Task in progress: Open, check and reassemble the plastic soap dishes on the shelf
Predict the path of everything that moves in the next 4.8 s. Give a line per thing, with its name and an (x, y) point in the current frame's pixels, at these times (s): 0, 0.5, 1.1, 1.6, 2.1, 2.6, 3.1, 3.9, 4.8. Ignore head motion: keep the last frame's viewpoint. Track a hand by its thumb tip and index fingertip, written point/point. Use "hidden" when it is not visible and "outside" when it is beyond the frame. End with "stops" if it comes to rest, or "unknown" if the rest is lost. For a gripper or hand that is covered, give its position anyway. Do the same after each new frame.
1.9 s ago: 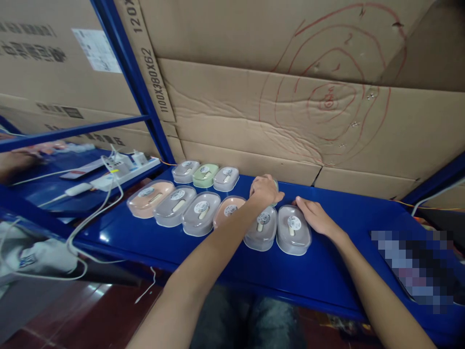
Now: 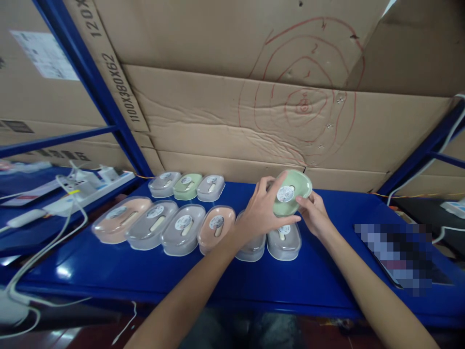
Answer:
green soap dish body: (291, 192) (288, 184) (292, 187) (253, 175) (258, 179) (290, 190) (290, 194) (289, 197) (288, 185)
clear lid of green soap dish: (291, 191) (293, 186) (300, 191) (316, 185) (314, 196) (322, 205) stops
cream base of green soap dish: hidden hidden (284, 186) (283, 187) (282, 188) (281, 190) (252, 176) (252, 183) hidden
left hand: (297, 218)/(286, 170) (295, 193)/(290, 182) (299, 202)/(289, 175) (252, 164)/(255, 168) (248, 170)/(261, 172) (291, 194)/(279, 181) (248, 168)/(257, 173) (241, 174)/(251, 169) unknown
right hand: (294, 194)/(290, 188) (302, 187)/(301, 174) (297, 197)/(290, 187) (306, 189)/(320, 173) (302, 190)/(311, 183) (293, 198)/(287, 185) unknown

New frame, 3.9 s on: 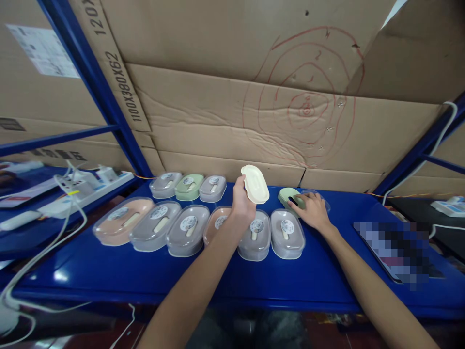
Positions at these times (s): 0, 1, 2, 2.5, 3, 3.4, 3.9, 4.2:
green soap dish body: (290, 198) (291, 186) (283, 190) (282, 193) (265, 185) (270, 186) (277, 190) (283, 193)
clear lid of green soap dish: (324, 205) (324, 205) (324, 205) (315, 202) (310, 200) (307, 183) (292, 195) (290, 194)
cream base of green soap dish: (255, 184) hidden (282, 191) (282, 194) (265, 187) (270, 187) hidden hidden
right hand: (289, 202)/(295, 199) (293, 194)/(294, 183) (298, 190)/(298, 180) (295, 192)/(294, 186) (304, 203)/(311, 193) (302, 189)/(308, 174) (287, 202)/(295, 175) (285, 204)/(293, 177)

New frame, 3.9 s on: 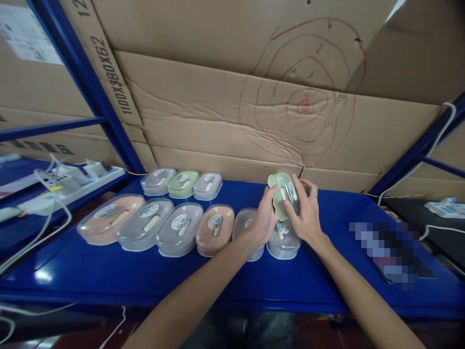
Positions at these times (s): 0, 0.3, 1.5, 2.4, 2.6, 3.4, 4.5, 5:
green soap dish body: (273, 190) (280, 193) (280, 191) (294, 197) (290, 198) (278, 195) stops
clear lid of green soap dish: (289, 195) (287, 194) (284, 191) (295, 194) (291, 195) (278, 192) stops
right hand: (284, 201)/(293, 175) (281, 204)/(290, 177) (293, 194)/(287, 192) (299, 191)/(303, 199) (298, 192)/(299, 203) (286, 197)/(287, 190) (291, 195)/(290, 187) (288, 197)/(283, 190)

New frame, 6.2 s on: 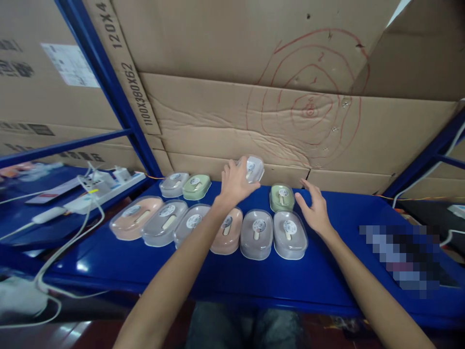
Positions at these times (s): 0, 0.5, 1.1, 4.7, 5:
grey soap dish body: (254, 171) (295, 185) (280, 187) (257, 177) (265, 179)
clear lid of grey soap dish: (254, 169) (297, 183) (284, 186) (318, 204) (318, 204)
left hand: (256, 185)/(248, 160) (298, 206)/(294, 174) (283, 181)/(282, 176) (257, 169)/(254, 174) (267, 173)/(261, 176)
right hand: (296, 194)/(299, 180) (296, 195)/(308, 172) (296, 194)/(303, 174) unknown

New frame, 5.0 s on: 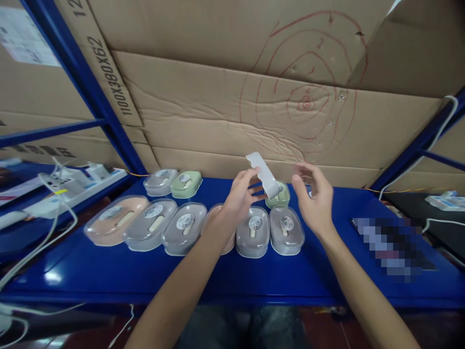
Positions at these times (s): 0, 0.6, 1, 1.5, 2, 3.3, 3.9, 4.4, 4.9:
grey soap dish body: (263, 174) (278, 184) (279, 185) (301, 186) (294, 193) (292, 198) (289, 195) (296, 184) (279, 192)
cream base of grey soap dish: hidden (270, 187) (270, 187) (262, 178) (263, 179) (245, 179) (247, 179) (250, 181) (263, 178)
left hand: (263, 168)/(256, 172) (281, 182)/(267, 174) (282, 182)/(266, 176) (267, 171)/(257, 172) (267, 172)/(259, 173) (233, 167)/(248, 162) (235, 167)/(250, 165) (238, 168)/(253, 166) (262, 174)/(282, 177)
right hand: (291, 177)/(289, 169) (279, 185)/(271, 180) (280, 186)/(277, 176) (298, 189)/(307, 184) (287, 200)/(297, 193) (303, 182)/(302, 194) (284, 194)/(290, 203) (299, 181)/(294, 193) (287, 195)/(281, 208)

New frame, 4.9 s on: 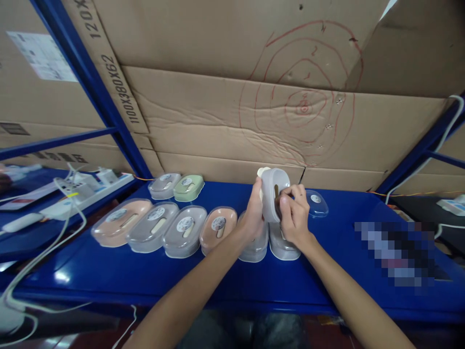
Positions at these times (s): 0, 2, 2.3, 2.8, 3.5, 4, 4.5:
grey soap dish body: (276, 195) (277, 193) (267, 186) (255, 184) (273, 190) stops
clear lid of grey soap dish: (317, 204) (317, 204) (313, 200) (310, 198) (285, 190) (284, 189) (275, 188)
cream base of grey soap dish: (262, 181) (267, 187) (253, 180) (245, 178) hidden hidden hidden
left hand: (261, 177)/(281, 180) (287, 188)/(286, 181) (275, 183)/(270, 182) (259, 172)/(258, 173) (275, 180)/(285, 179) (286, 189)/(285, 181) (272, 183)/(269, 179)
right hand: (285, 198)/(279, 211) (287, 199)/(277, 182) (304, 181)/(297, 174) (302, 200)/(317, 193) (277, 197)/(287, 169) (277, 199)/(287, 170) (285, 186)/(285, 182)

